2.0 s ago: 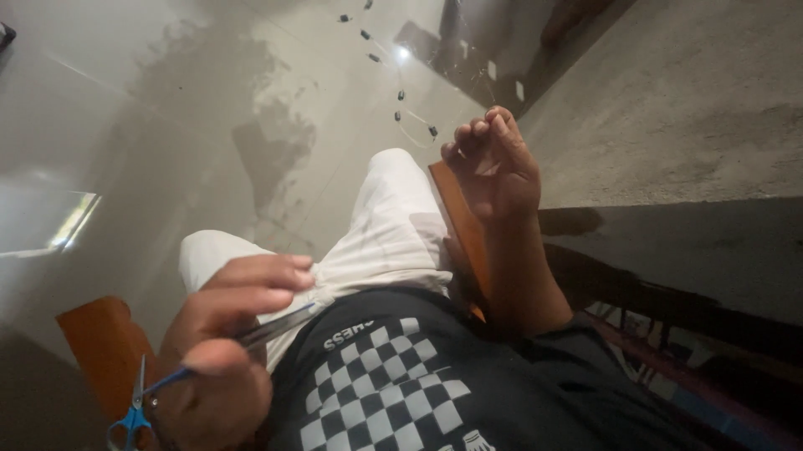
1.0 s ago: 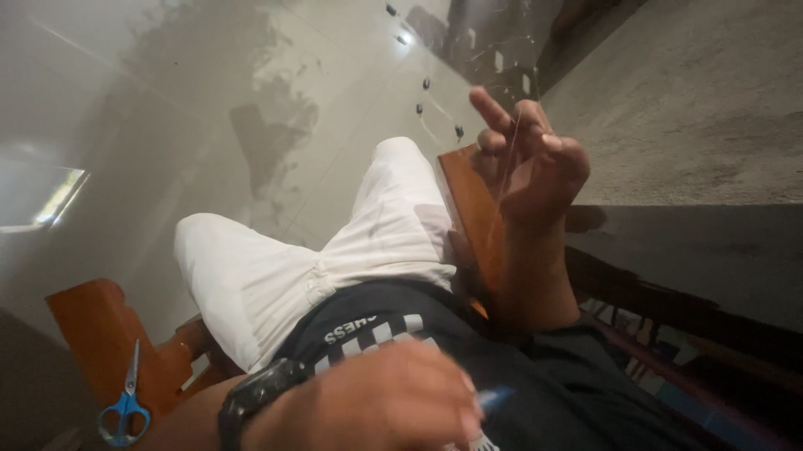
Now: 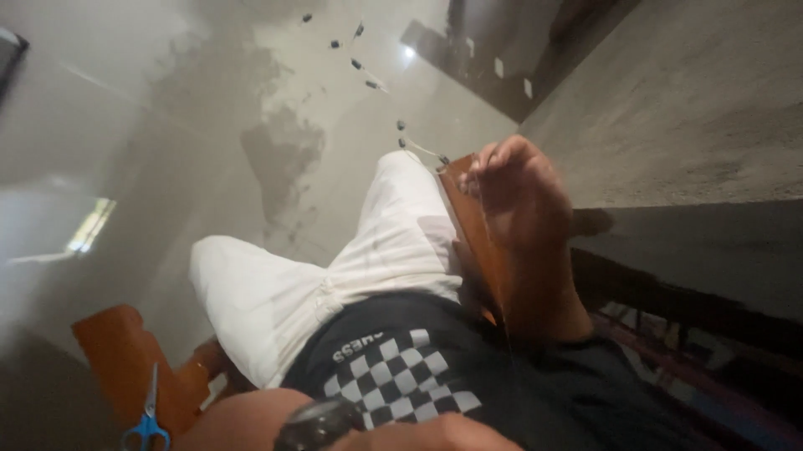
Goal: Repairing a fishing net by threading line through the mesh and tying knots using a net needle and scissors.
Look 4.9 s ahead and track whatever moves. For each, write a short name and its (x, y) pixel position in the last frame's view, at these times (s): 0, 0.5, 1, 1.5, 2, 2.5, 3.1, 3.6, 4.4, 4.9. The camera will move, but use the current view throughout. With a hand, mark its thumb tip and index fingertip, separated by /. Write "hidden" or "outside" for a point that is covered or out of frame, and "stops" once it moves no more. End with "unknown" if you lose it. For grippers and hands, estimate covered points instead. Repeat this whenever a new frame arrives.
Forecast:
blue-handled scissors: (148, 421) (148, 421) (154, 404) (146, 407) (140, 407) (367, 269) (373, 274) (371, 273) (131, 402) (139, 409)
clear fishing net with small weights: (433, 125) (430, 125) (396, 136) (394, 139) (397, 141) (401, 146) (400, 146) (402, 145) (430, 96) (418, 103)
left hand: outside/(493, 427) (330, 384)/(415, 328) (169, 411)/(111, 404) (158, 426)/(139, 411) (160, 417)/(132, 410) (370, 271)/(357, 255) (379, 269)/(378, 249) (377, 269)/(373, 250) (151, 406)/(129, 409) (167, 415)/(151, 435)
right hand: (530, 168)/(496, 172) (489, 152)/(471, 170) (514, 149)/(434, 177) (535, 153)/(435, 181) (542, 154)/(444, 185) (557, 194)/(447, 206) (562, 193)/(450, 202) (561, 196)/(455, 201) (515, 165)/(505, 168) (488, 171)/(492, 173)

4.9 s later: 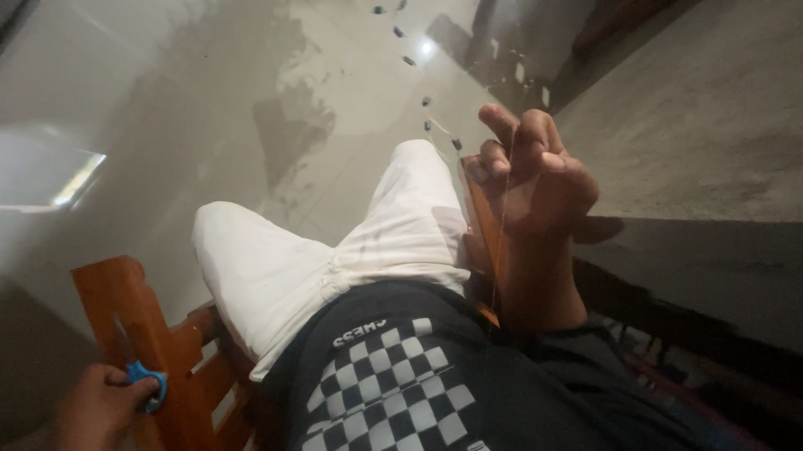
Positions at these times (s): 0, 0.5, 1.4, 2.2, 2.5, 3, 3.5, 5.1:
blue net needle: hidden hidden hidden (258, 249) (312, 270) (393, 301) (401, 307) hidden
clear fishing net with small weights: (479, 85) (472, 83) (465, 98) (481, 99) (490, 90) (463, 107) (477, 102) (494, 85)
left hand: (161, 378)/(143, 396) (319, 420)/(345, 425) (420, 317)/(424, 308) (253, 248)/(275, 241) (363, 286)/(372, 282) (389, 298)/(401, 290) (397, 304)/(409, 293) unknown
right hand: (540, 162)/(542, 165) (499, 149)/(530, 149) (486, 162)/(502, 159) (505, 162)/(525, 162) (510, 154)/(531, 154) (531, 192)/(528, 171) (577, 201)/(545, 195) (595, 206)/(563, 177)

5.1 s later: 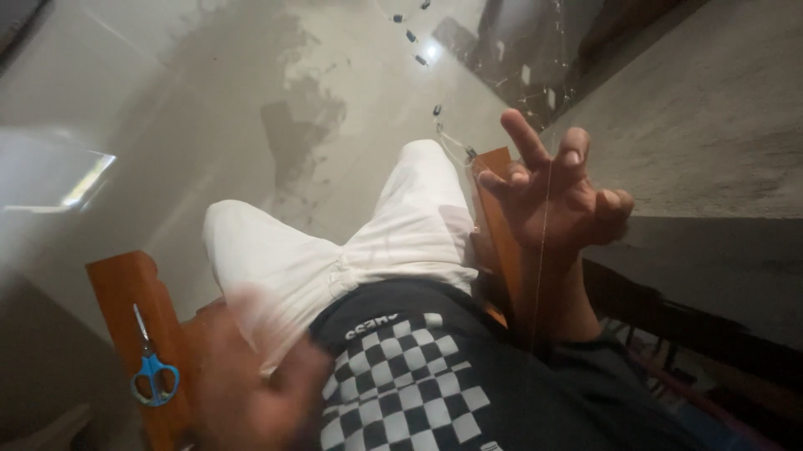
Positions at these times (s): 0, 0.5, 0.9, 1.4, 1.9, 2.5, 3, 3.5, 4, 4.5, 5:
blue-handled scissors: (149, 360) (143, 363) (151, 360) (448, 212) (491, 191) (142, 366) (145, 371) (150, 376) stops
clear fishing net with small weights: (502, 81) (504, 75) (519, 77) (532, 91) (528, 94) (519, 73) (482, 91) (504, 89) (472, 115) (467, 110) (458, 117)
right hand: (604, 202)/(572, 173) (610, 195)/(579, 170) (623, 198)/(589, 176) (635, 211)/(606, 190) (631, 210)/(598, 189) (552, 146)/(579, 151) (509, 167)/(538, 178) (556, 225)/(553, 217) (538, 208)/(536, 200) (547, 223)/(543, 224) (540, 230)/(530, 210)

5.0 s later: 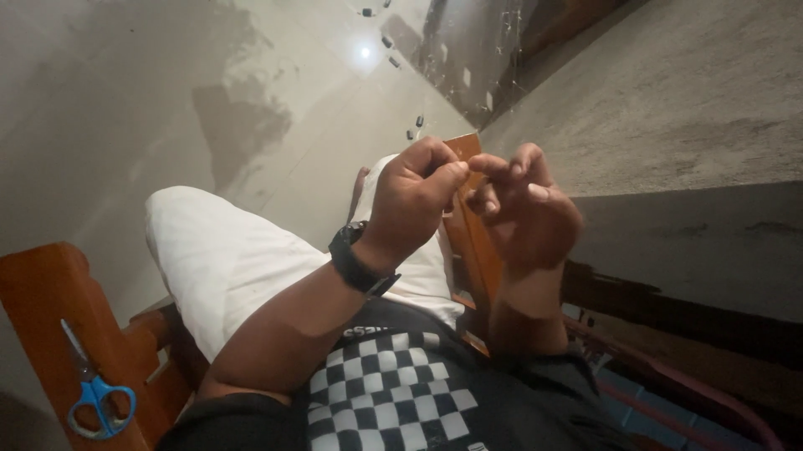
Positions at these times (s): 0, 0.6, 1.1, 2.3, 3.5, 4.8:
clear fishing net with small weights: (462, 85) (481, 88) (542, 94) (495, 112) (493, 109) (477, 132)
left hand: (460, 166)/(461, 179) (378, 244)/(378, 251) (291, 324)/(284, 307) (456, 181)/(467, 184) (442, 171)/(453, 174) (438, 205)/(443, 212)
right hand: (533, 192)/(524, 175) (562, 189)/(545, 175) (651, 180)/(625, 154) (624, 211)/(595, 176) (575, 189)/(560, 176) (582, 207)/(545, 140)

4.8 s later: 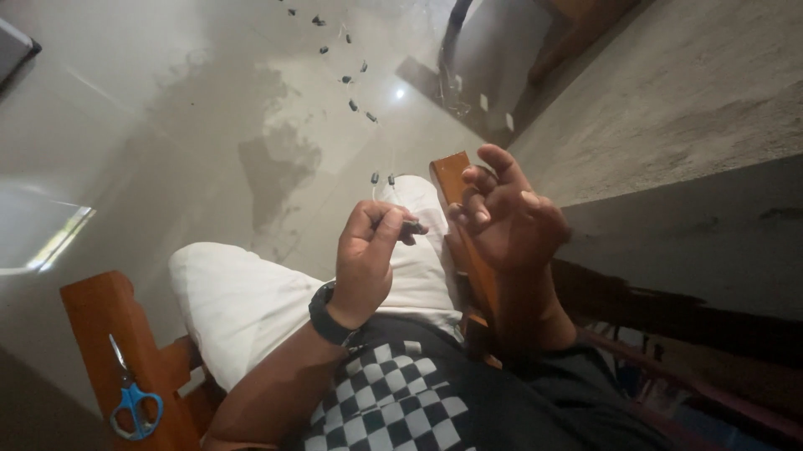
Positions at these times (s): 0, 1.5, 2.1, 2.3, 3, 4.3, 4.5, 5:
blue net needle: hidden hidden hidden hidden (497, 82) (499, 157) (486, 168) (450, 182)
clear fishing net with small weights: (420, 144) (396, 160) (377, 124) (391, 111) (427, 81) (485, 146) (475, 145) (483, 138)
left hand: (394, 213)/(403, 220) (420, 244)/(424, 240) (397, 260)/(399, 253) (407, 383)/(461, 367) (497, 103)/(489, 92) (505, 172)/(494, 164) (468, 194)/(469, 149) (444, 206)/(450, 169)
right hand: (531, 203)/(488, 144) (440, 237)/(432, 232) (416, 202)/(424, 199) (436, 166)/(433, 165) (470, 148)/(464, 142) (489, 172)/(498, 164) (500, 161)/(509, 157) (488, 162)/(493, 157)

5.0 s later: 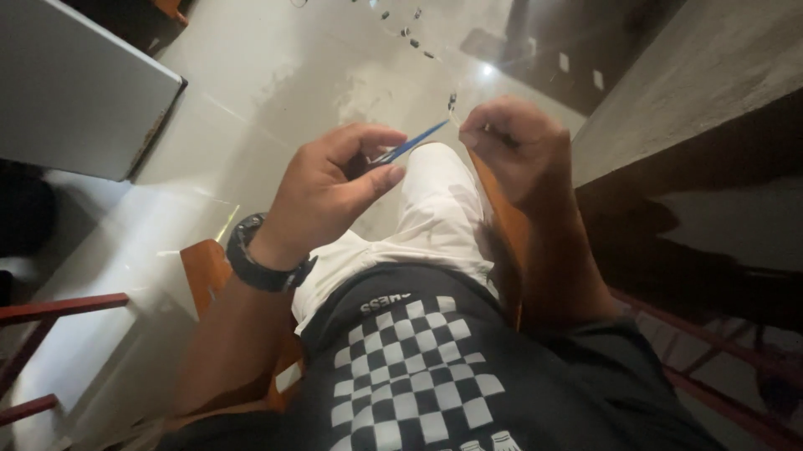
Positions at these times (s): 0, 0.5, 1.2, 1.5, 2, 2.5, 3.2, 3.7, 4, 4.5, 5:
blue net needle: (404, 147) (361, 151) (358, 150) (386, 186) (365, 162) (374, 165) (389, 205) (393, 211) (365, 213) (80, 239) (131, 304)
clear fishing net with small weights: (453, 100) (466, 84) (481, 79) (487, 77) (482, 77) (478, 77) (437, 102) (452, 99) (468, 87) (447, 109) (456, 106)
left hand: (399, 169)/(404, 134) (358, 176)/(366, 157) (363, 170)/(373, 135) (383, 194)/(398, 170) (356, 176)/(372, 153) (368, 185)/(372, 142) (384, 158)/(422, 199) (387, 167)/(436, 206) (325, 154)/(379, 181) outside (64, 245)/(105, 221)
right hand: (464, 125)/(465, 119) (481, 107)/(483, 121) (522, 95)/(532, 99) (540, 81)/(544, 80) (531, 88)/(538, 87) (539, 89)/(548, 85) (491, 109)/(491, 114) (509, 90)/(503, 93) (538, 84)/(532, 84) (487, 123)/(496, 130) (488, 132)/(504, 143)

